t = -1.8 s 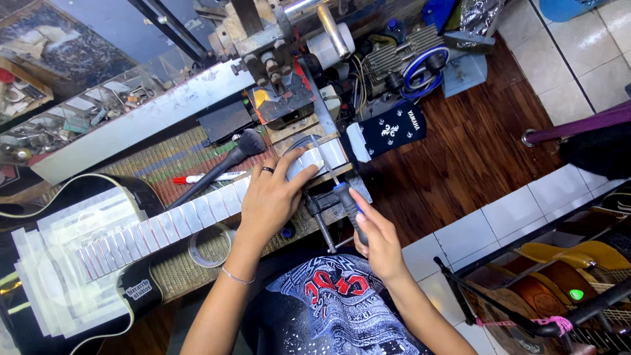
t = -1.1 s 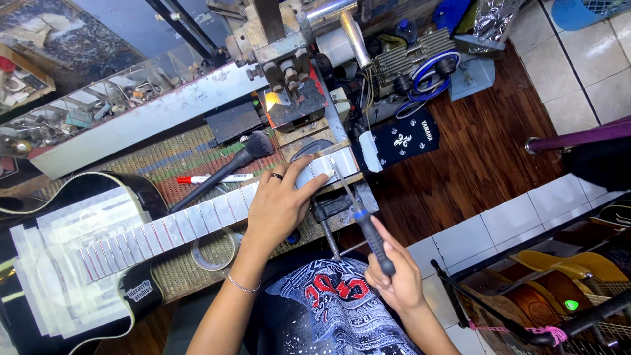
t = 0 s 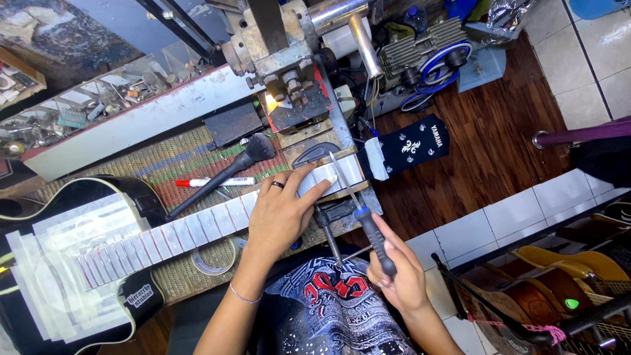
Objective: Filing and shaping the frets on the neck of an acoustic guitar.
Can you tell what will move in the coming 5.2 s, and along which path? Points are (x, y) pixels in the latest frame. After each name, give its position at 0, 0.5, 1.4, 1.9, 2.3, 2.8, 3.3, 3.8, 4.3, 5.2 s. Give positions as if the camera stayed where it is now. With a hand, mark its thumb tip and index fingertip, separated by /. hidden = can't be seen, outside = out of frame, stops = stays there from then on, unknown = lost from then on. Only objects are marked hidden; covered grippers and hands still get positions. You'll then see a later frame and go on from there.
fret file with blue and grey handle: (364, 217) (361, 234) (364, 231) (358, 225) (355, 219) (360, 225) (363, 236) (360, 225) (346, 206) (355, 216)
right hand: (386, 246)/(373, 216) (378, 262)/(367, 232) (372, 268)/(376, 236) (359, 255)/(363, 230) (358, 249)/(362, 222) (369, 262)/(367, 231) (373, 274)/(374, 240) (369, 261)/(370, 227) (348, 240)/(349, 210) (363, 251)/(365, 219)

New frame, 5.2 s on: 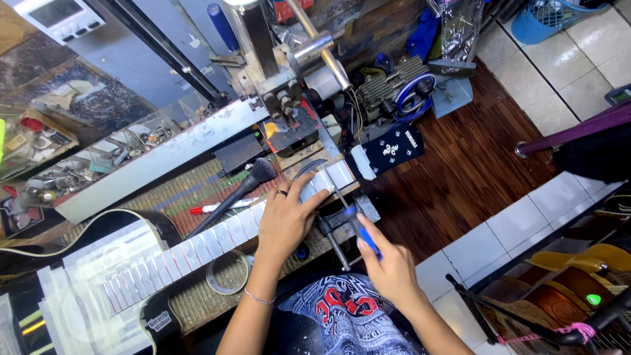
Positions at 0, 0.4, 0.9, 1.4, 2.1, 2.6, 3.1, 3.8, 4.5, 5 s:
fret file with blue and grey handle: (351, 214) (357, 225) (365, 237) (362, 221) (362, 233) (357, 225) (354, 221) (360, 220) (361, 216) (358, 225)
right hand: (362, 244)/(360, 216) (367, 256)/(367, 228) (383, 261)/(375, 236) (381, 245)/(370, 221) (382, 255)/(366, 234) (378, 250)/(365, 227) (371, 245)/(364, 222) (382, 242)/(369, 225) (383, 242)/(372, 214) (371, 261)/(367, 230)

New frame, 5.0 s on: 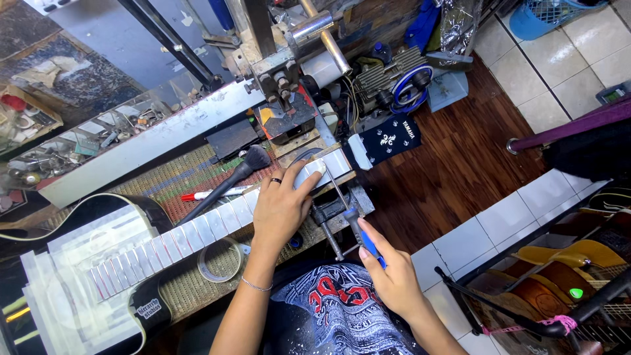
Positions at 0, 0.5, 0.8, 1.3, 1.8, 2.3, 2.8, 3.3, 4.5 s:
fret file with blue and grey handle: (352, 216) (349, 214) (347, 213) (347, 207) (319, 230) (275, 261) (254, 244) (261, 247) (261, 247)
left hand: (307, 195)/(317, 174) (307, 195)/(316, 173) (306, 196)/(315, 173) (304, 196)/(313, 168) (292, 206)/(279, 180) (222, 237)/(188, 220) (224, 236)/(192, 219) (326, 156)/(335, 132) (338, 132)/(345, 126)
right hand: (363, 252)/(361, 221) (360, 249)/(357, 219) (357, 250)/(352, 221) (355, 242)/(349, 218) (337, 263)/(334, 232) (302, 282)/(288, 260) (278, 266)/(260, 250) (340, 220)/(331, 208) (345, 192)/(341, 182)

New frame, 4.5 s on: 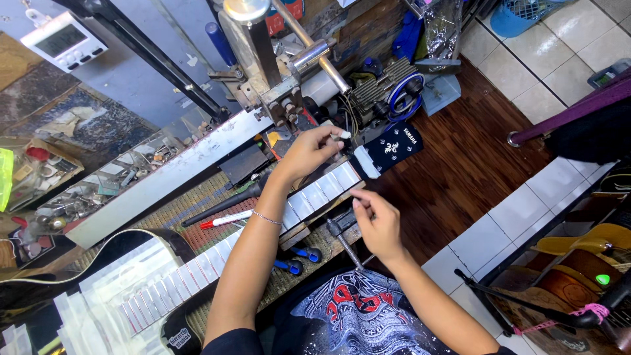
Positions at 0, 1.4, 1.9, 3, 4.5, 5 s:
black dusting brush: (227, 203) (232, 193) (324, 248) (308, 161) (137, 268) (122, 272)
left hand: (341, 146)/(346, 140) (230, 204)/(221, 182) (310, 273)/(325, 253) (191, 248)/(181, 244) (191, 333)/(179, 333) (238, 322)/(230, 319)
right hand: (354, 203)/(349, 193) (329, 248)/(322, 245) (330, 242)/(324, 233) (289, 181)/(291, 179) (113, 275)/(118, 268) (134, 293)/(139, 286)

